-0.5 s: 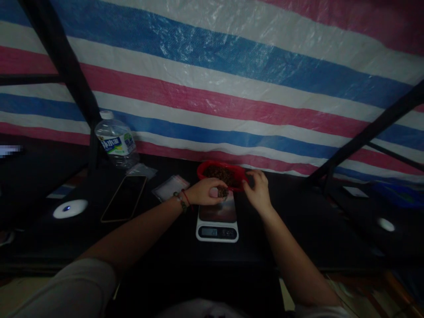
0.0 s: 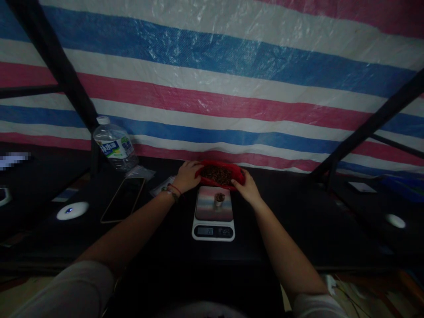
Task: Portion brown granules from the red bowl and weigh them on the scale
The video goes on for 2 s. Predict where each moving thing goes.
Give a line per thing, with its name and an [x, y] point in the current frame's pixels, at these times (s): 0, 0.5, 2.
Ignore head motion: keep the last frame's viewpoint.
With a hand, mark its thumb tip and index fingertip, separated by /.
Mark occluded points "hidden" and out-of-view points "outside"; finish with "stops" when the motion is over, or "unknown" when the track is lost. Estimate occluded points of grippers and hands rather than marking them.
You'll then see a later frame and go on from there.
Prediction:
left hand: [202, 176]/[207, 169] [198, 183]/[197, 181] unknown
right hand: [233, 181]/[239, 169] [237, 181]/[235, 174] [231, 182]/[231, 189]

